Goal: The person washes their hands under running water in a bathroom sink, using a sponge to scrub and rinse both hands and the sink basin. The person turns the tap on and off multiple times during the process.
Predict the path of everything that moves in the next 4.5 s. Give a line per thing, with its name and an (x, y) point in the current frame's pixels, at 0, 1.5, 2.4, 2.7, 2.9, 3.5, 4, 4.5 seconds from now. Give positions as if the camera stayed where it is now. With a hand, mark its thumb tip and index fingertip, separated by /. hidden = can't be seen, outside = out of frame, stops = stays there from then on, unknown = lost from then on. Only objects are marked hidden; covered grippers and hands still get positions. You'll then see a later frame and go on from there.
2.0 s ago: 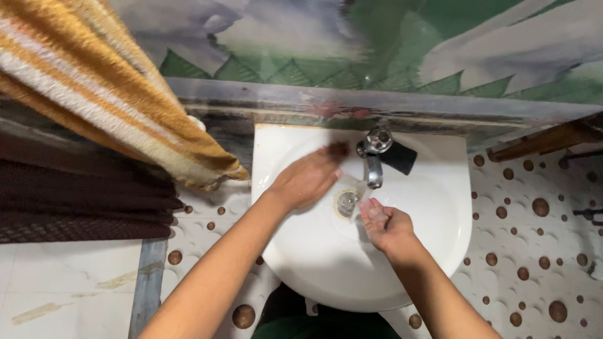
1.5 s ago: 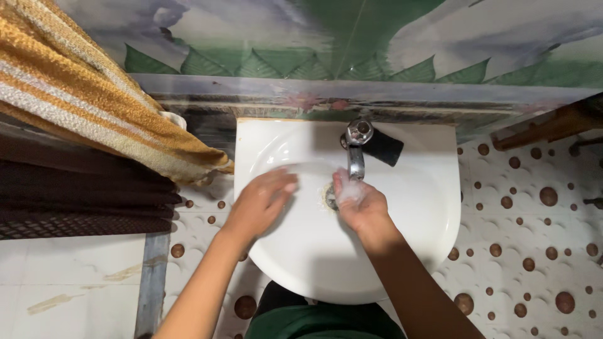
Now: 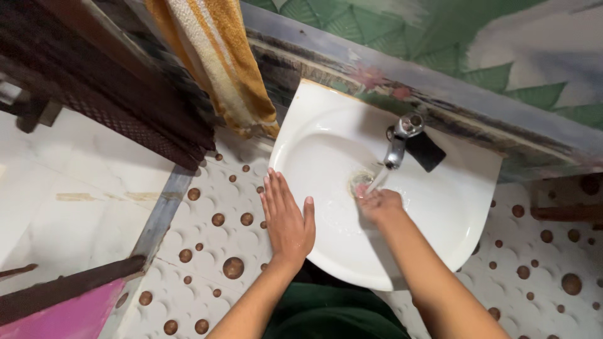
left hand: (309, 197)/(276, 172) (327, 199)/(291, 177) (315, 202)/(282, 188) (312, 204)/(283, 188) (311, 206)/(282, 190) (329, 215)/(294, 205) (317, 183)/(281, 166) (324, 177)/(306, 143)
right hand: (383, 192)/(368, 185) (345, 191)/(334, 193) (372, 164)/(357, 161) (361, 188)/(349, 193) (376, 170)/(361, 168) (351, 176)/(337, 177) (384, 166)/(368, 165) (370, 183)/(357, 178)

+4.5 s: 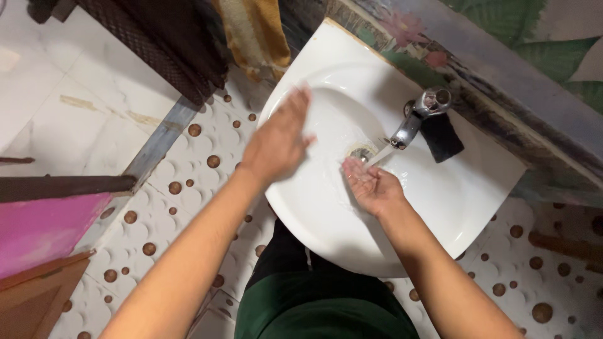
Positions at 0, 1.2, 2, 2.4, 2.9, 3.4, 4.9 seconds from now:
left hand: (316, 140)/(305, 93) (295, 161)/(275, 131) (318, 196)/(286, 168) (322, 202)/(285, 173) (308, 222)/(283, 185) (320, 222)/(288, 191) (389, 153)/(383, 164)
right hand: (371, 168)/(358, 159) (389, 148)/(373, 141) (343, 175)/(322, 178) (390, 154)/(369, 150) (398, 154)/(379, 154) (384, 164)/(369, 164) (421, 185)/(401, 192)

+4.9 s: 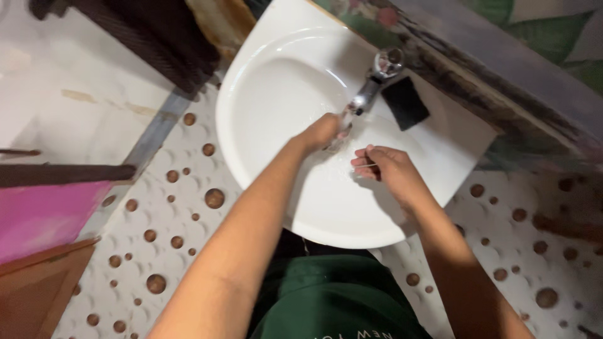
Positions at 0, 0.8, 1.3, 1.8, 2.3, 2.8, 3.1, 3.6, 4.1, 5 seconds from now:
left hand: (349, 121)/(344, 134) (283, 129)/(296, 120) (299, 122)/(289, 137) (272, 143)/(280, 131) (266, 138)/(265, 129) (265, 129)/(261, 139) (232, 144)/(230, 127) (262, 224)/(230, 190) (331, 197)/(301, 168) (325, 174)/(325, 171)
right hand: (372, 147)/(356, 157) (360, 141)/(342, 150) (345, 149)/(329, 162) (298, 204)/(313, 187) (311, 173)/(328, 177) (347, 110)/(340, 112) (348, 108)/(338, 106) (331, 157)/(314, 166) (327, 155)/(316, 162) (352, 141)/(341, 150)

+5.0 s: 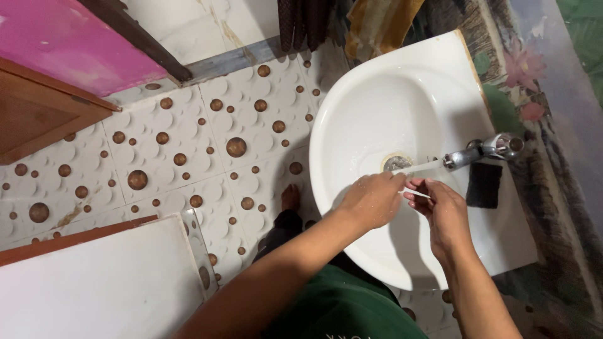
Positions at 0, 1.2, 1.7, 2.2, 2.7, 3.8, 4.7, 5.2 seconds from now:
left hand: (390, 193)/(390, 191) (399, 63)/(447, 44) (353, 110)/(360, 75) (354, 173)/(325, 140) (354, 173)/(324, 140) (366, 245)/(328, 214) (404, 219)/(361, 186) (419, 128)/(405, 124)
right hand: (432, 182)/(415, 184) (426, 171)/(409, 161) (425, 167)/(413, 153) (390, 167)/(375, 162) (382, 187)/(369, 192) (383, 213)/(372, 220) (419, 233)/(409, 229) (444, 212)/(424, 210)

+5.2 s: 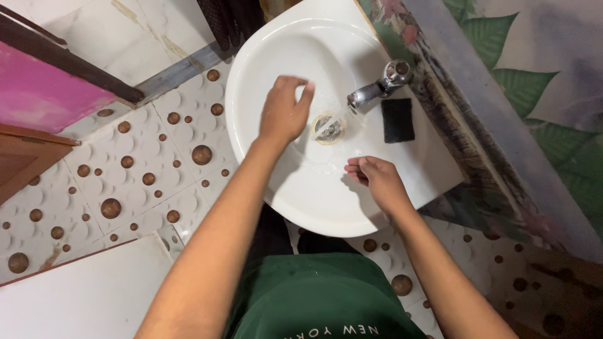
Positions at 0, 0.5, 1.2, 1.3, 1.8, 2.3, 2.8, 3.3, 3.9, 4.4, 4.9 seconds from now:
left hand: (311, 83)/(305, 84) (293, 120)/(298, 125) (365, 141)/(365, 147) (352, 139)/(353, 142) (295, 105)/(286, 121) (274, 134)/(274, 131) (279, 124)/(277, 129) (283, 117)/(280, 121) (281, 110)/(279, 117) (273, 107)/(278, 120) (274, 110)/(277, 116)
right hand: (364, 159)/(349, 164) (335, 115)/(322, 112) (364, 188)/(349, 199) (362, 182)/(348, 193) (329, 126)/(314, 128) (295, 179)/(282, 189) (275, 190)/(289, 192) (260, 196)/(286, 194) (274, 190)/(298, 183) (283, 213)/(301, 198) (256, 179)/(268, 173)

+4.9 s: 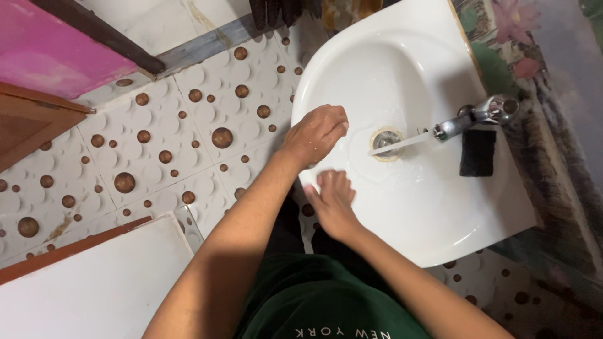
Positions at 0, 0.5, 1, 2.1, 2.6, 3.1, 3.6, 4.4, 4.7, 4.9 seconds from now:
left hand: (345, 122)/(343, 126) (349, 125)/(343, 133) (349, 158)/(357, 155) (332, 237)/(360, 253) (348, 246)/(389, 263) (345, 254)/(399, 268) (358, 129)/(406, 142) (389, 157)/(383, 155) (393, 141)/(402, 155) (389, 137)/(397, 154)
right hand: (307, 188)/(319, 182) (400, 232)/(407, 217) (394, 132)/(389, 126) (392, 144)/(381, 136) (395, 146)/(384, 139) (398, 187)/(383, 190) (469, 239)/(443, 230) (463, 259)/(443, 238) (477, 274)/(456, 245) (477, 281)/(470, 252)

